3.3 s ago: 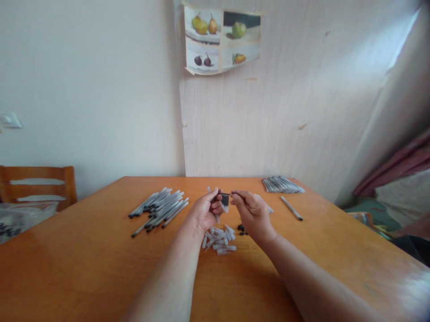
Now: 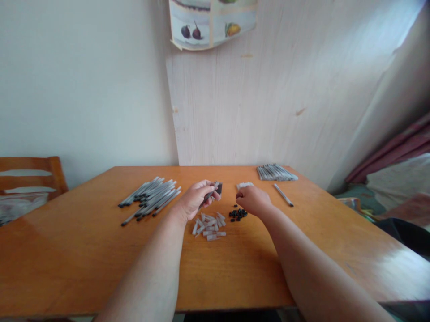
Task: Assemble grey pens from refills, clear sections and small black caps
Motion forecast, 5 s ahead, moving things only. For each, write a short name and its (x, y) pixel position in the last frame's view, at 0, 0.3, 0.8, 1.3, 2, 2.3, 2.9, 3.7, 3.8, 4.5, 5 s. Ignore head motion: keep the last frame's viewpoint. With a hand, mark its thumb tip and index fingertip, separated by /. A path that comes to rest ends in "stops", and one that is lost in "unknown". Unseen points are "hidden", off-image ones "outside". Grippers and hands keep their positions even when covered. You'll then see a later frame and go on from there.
grey translucent pen barrel: (211, 189) (212, 188) (212, 191) (215, 190) (217, 192) (219, 191) (220, 192) (221, 195) stops
small black end cap: (235, 206) (235, 205) (233, 197) (229, 188) (226, 188) (226, 188) (226, 189) (226, 192) stops
left hand: (216, 189)/(216, 189) (215, 190)/(216, 189) (216, 190)/(216, 191) (218, 193)/(220, 194) (221, 194)/(222, 195) (222, 194)/(222, 196) (222, 194)/(222, 196) (225, 197)/(224, 198) stops
right hand: (240, 200)/(237, 201) (239, 204)/(236, 204) (237, 199)/(236, 201) (231, 188)/(227, 187) (229, 189)/(228, 188) (228, 190)/(227, 189) (229, 189)/(226, 188) (227, 190)/(228, 195) (227, 189)/(230, 197) (229, 183)/(231, 196) (227, 189)/(232, 199)

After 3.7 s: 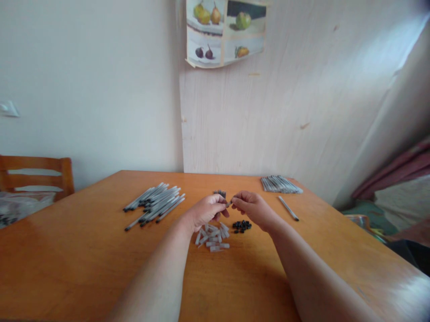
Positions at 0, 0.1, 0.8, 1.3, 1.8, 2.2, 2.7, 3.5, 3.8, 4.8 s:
small black end cap: (231, 202) (232, 203) (234, 201) (233, 203) (233, 201) (232, 202) (233, 201) (233, 197) (234, 197) (236, 194)

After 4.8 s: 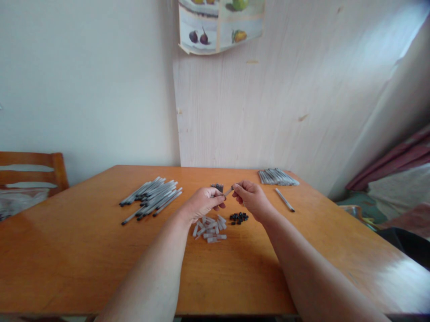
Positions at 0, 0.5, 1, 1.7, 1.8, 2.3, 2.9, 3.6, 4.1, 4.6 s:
grey translucent pen barrel: (226, 194) (215, 186) (208, 188) (208, 189) (208, 189) (203, 184) (207, 185) stops
small black end cap: (233, 187) (221, 177) (214, 172) (213, 172) (213, 172) (196, 169) (198, 171) (195, 175) stops
clear pen cap: (222, 218) (222, 218) (222, 218) (222, 218) (222, 218) (221, 210) (219, 204) (223, 197) (224, 194) (225, 192)
left hand: (228, 199)/(225, 202) (218, 189)/(219, 192) (213, 186)/(212, 188) (213, 186)/(213, 188) (213, 185)/(213, 188) (207, 180)/(204, 183) (211, 181)/(208, 184) stops
right hand: (233, 185)/(235, 193) (230, 197)/(230, 200) (227, 226)/(228, 225) (229, 224)/(229, 224) (230, 223)/(230, 223) (225, 213)/(226, 215) (224, 207)/(226, 210) (224, 198)/(225, 199) (224, 194)/(226, 196) (226, 192)/(227, 195)

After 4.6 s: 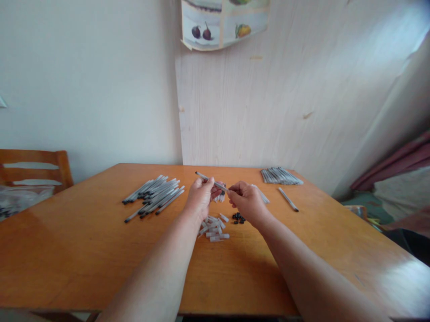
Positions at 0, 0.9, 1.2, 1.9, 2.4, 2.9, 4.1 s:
grey translucent pen barrel: (212, 182) (212, 181) (211, 181) (212, 180) (211, 181) (213, 182) (295, 186)
right hand: (228, 191)/(229, 194) (228, 190)/(230, 193) (229, 190)/(230, 193) (228, 190)/(230, 192) (227, 192)/(227, 192) (228, 192)/(229, 196) (303, 195)/(302, 198)

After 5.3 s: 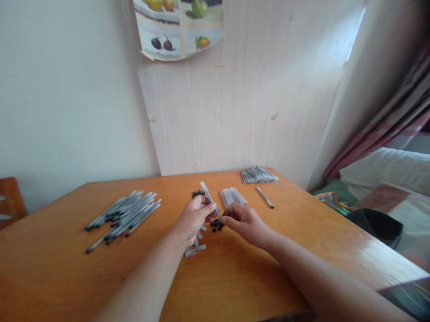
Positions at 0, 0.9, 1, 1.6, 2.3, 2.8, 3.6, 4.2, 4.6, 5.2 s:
grey translucent pen barrel: (210, 199) (269, 188) (271, 189) (267, 195) (267, 195) (267, 195) (267, 196) (261, 196) stops
left hand: (219, 205)/(214, 205) (202, 196)/(198, 197) (199, 195)/(195, 196) (196, 195)/(193, 197) (195, 195)/(192, 197) (195, 195)/(192, 197) (196, 195)/(192, 197) (194, 195)/(190, 196) (186, 193)/(182, 195) (179, 190)/(177, 193)
right hand: (223, 219)/(226, 221) (272, 194)/(273, 199) (275, 196)/(276, 200) (275, 203)/(276, 205) (275, 202)/(278, 206) (275, 203)/(276, 205) (276, 201)/(276, 205) (277, 198)/(276, 202) (273, 193)/(273, 198) (259, 197)/(261, 202)

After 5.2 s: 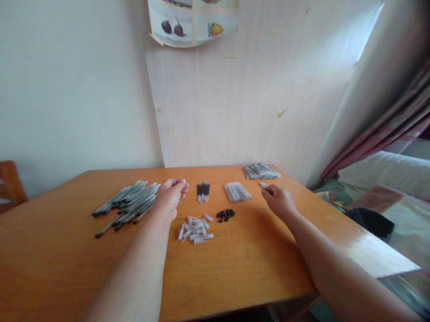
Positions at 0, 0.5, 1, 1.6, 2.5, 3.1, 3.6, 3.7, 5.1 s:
grey translucent pen barrel: (245, 190) (245, 190) (245, 190) (245, 191) (222, 195) (191, 179) stops
left hand: (187, 181)/(184, 184) (183, 178)/(180, 181) (182, 178)/(181, 181) (184, 179)/(182, 181) (211, 192)/(212, 184) (190, 182)/(191, 184) (186, 180)/(188, 182) stops
right hand: (263, 191)/(264, 196) (251, 197)/(251, 199) (249, 200)/(253, 199) (247, 197)/(252, 201) (231, 197)/(236, 202) (217, 192)/(218, 193) (205, 195)/(209, 194) stops

